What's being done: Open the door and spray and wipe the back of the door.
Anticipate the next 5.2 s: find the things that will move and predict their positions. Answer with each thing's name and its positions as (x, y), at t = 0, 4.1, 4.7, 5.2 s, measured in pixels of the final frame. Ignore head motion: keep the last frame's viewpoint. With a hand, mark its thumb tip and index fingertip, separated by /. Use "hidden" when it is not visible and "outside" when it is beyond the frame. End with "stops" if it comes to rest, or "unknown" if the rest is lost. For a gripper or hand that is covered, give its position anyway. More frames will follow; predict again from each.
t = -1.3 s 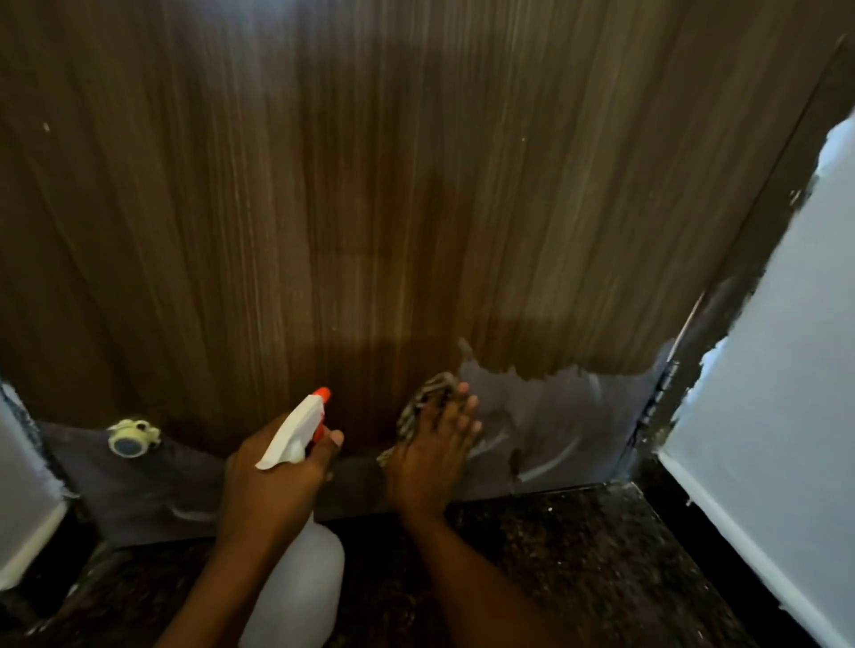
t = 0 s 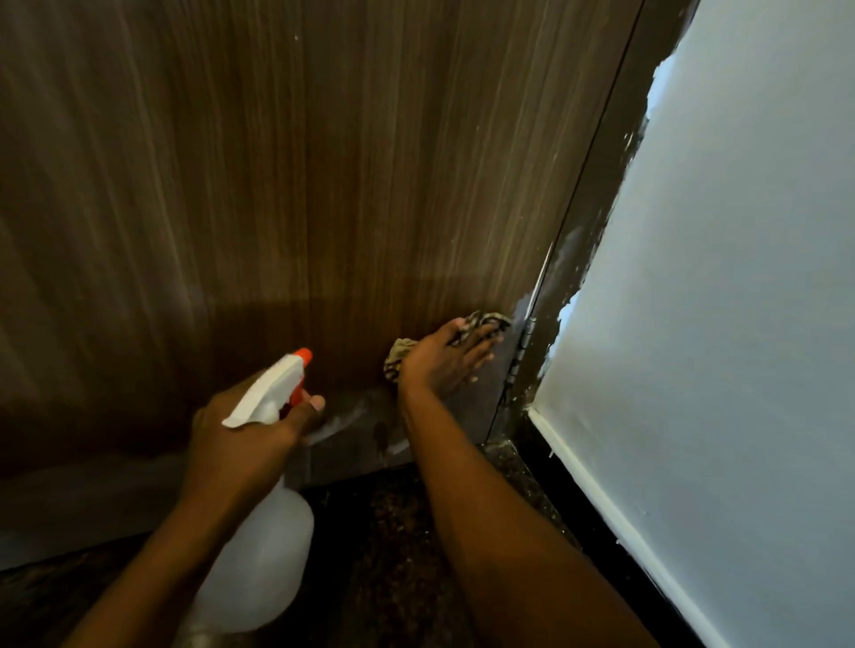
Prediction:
white spray bottle with red nozzle: (261, 508) (266, 610) outside outside
checked cloth: (448, 342) (414, 391) (336, 419) (276, 488)
left hand: (324, 406)/(289, 366) (298, 504)/(289, 497) (317, 533)/(284, 520) (208, 558)/(181, 579)
right hand: (462, 325)/(494, 326) (401, 420)/(402, 383) (368, 413)/(334, 402) (310, 476)/(262, 477)

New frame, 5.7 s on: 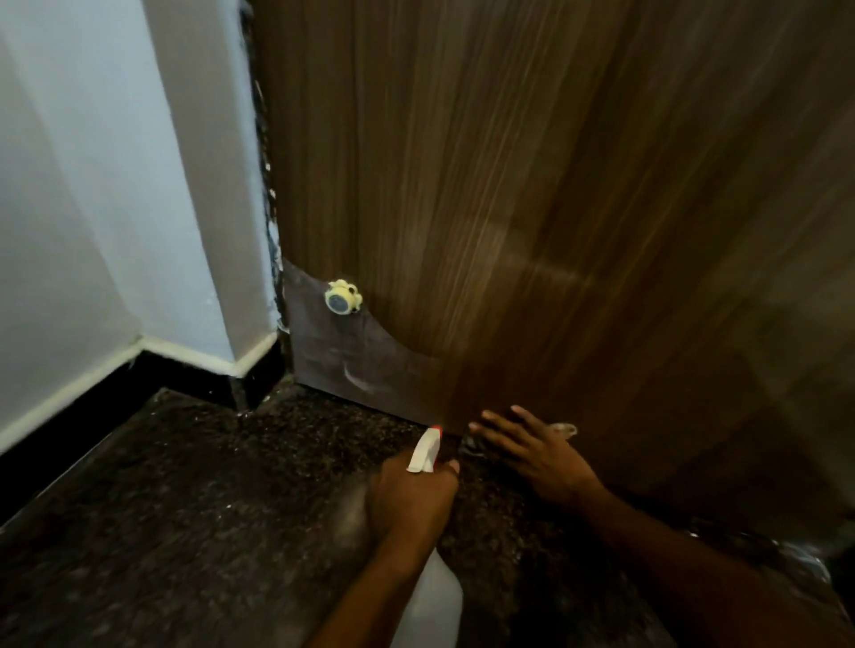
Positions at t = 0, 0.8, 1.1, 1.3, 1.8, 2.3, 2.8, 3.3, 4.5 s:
white spray bottle with red nozzle: (427, 559) (294, 491) (285, 513) (280, 525) (286, 506) (218, 473) (201, 500) (209, 479) (278, 496)
checked cloth: (514, 442) (369, 304) (342, 373) (385, 417) (348, 345) (230, 290) (315, 405) (269, 290) (442, 436)
left hand: (459, 451)/(438, 451) (308, 391)/(297, 388) (298, 406)/(282, 396) (288, 420)/(269, 404) (297, 405)/(284, 403) (227, 371)/(218, 362) (214, 391)/(199, 388) (224, 376)/(211, 370) (305, 395)/(295, 382)
right hand: (516, 453)/(484, 427) (385, 330)/(369, 284) (358, 399)/(334, 358) (385, 432)/(332, 402) (315, 371)/(275, 340) (226, 306)/(212, 241) (347, 401)/(319, 393) (266, 315)/(244, 275) (430, 440)/(410, 411)

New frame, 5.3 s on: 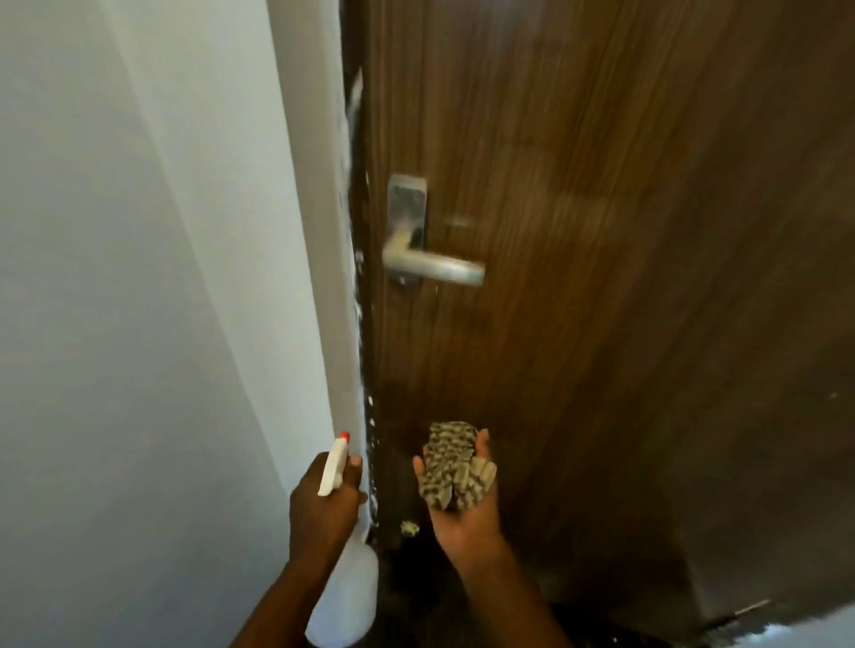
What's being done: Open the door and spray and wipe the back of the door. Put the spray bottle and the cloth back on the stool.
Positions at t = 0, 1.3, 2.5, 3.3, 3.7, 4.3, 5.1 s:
white spray bottle with red nozzle: (342, 550) hidden hidden hidden hidden outside outside
checked cloth: (454, 466) (490, 216) hidden hidden hidden hidden outside
brown wooden door: (601, 307) outside hidden hidden hidden outside outside
left hand: (357, 455)/(354, 454) outside unknown
right hand: (471, 439)/(454, 428) outside unknown

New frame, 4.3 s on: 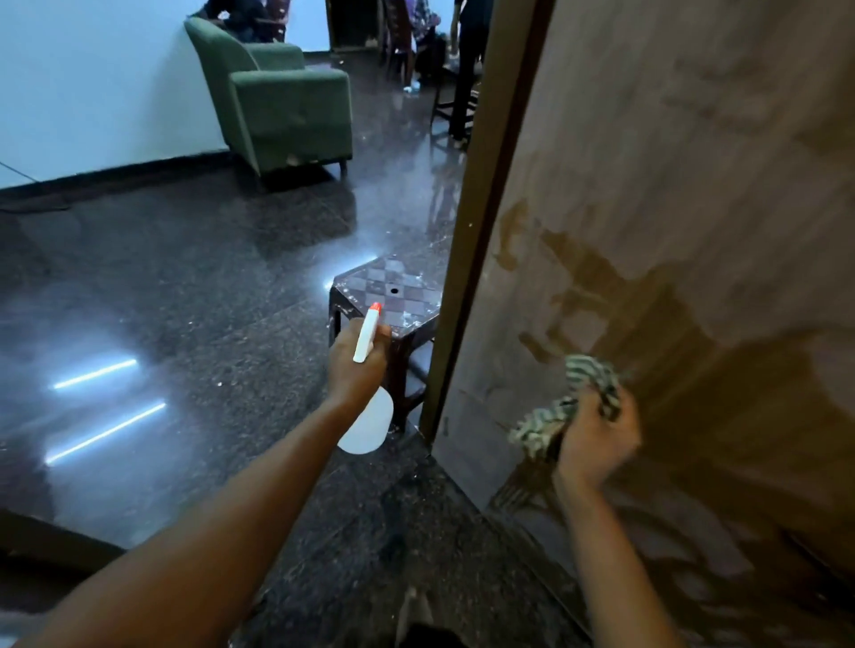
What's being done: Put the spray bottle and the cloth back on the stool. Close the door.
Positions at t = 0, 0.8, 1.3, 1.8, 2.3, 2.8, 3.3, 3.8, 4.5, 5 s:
white spray bottle with red nozzle: (366, 391) (314, 239) (347, 219) (344, 245) (332, 238) hidden hidden hidden hidden hidden
checked cloth: (568, 408) (364, 265) (384, 255) (370, 275) (360, 258) hidden hidden hidden hidden hidden
brown wooden door: (668, 321) (668, 321) (668, 321) (668, 321) (668, 321) (668, 321) (721, 298) outside outside outside
left hand: (384, 325)/(385, 335) (330, 229)/(323, 230) (359, 232)/(360, 232) (352, 266)/(340, 256) (367, 274)/(363, 273) (442, 332)/(446, 333) (801, 496)/(811, 460) outside outside outside
right hand: (593, 389)/(610, 387) (378, 263)/(383, 263) (383, 279)/(385, 267) (366, 291)/(384, 286) (388, 279)/(408, 275) (439, 371)/(471, 382) (643, 549)/(684, 597) outside outside outside

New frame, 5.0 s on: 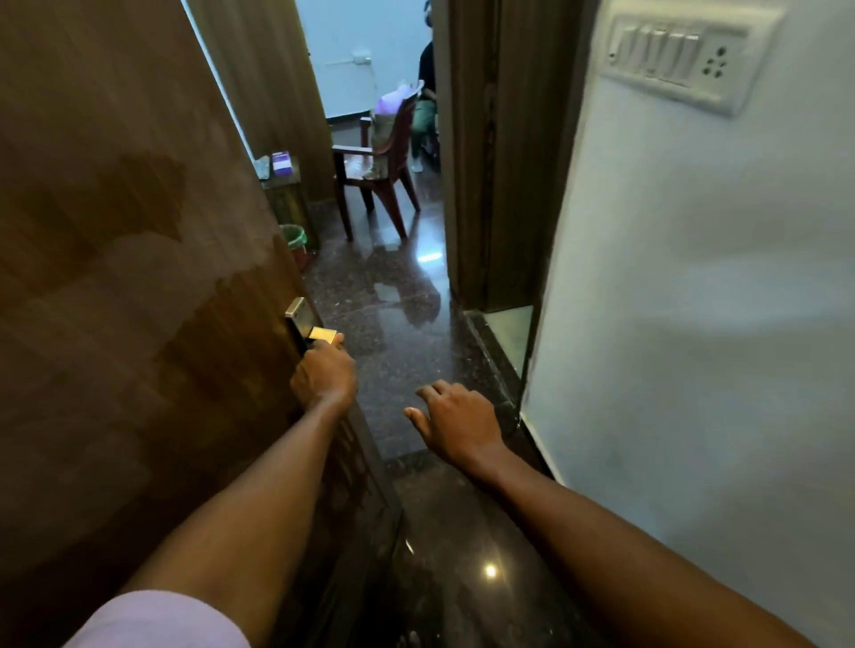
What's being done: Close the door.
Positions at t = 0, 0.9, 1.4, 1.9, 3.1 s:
brown wooden door: (154, 321) (421, 392) (584, 597) hidden hidden
left hand: (335, 336)/(328, 356) (556, 452)/(540, 460) (709, 572)/(658, 547) outside outside
right hand: (406, 407)/(417, 391) (608, 545)/(617, 534) outside outside unknown

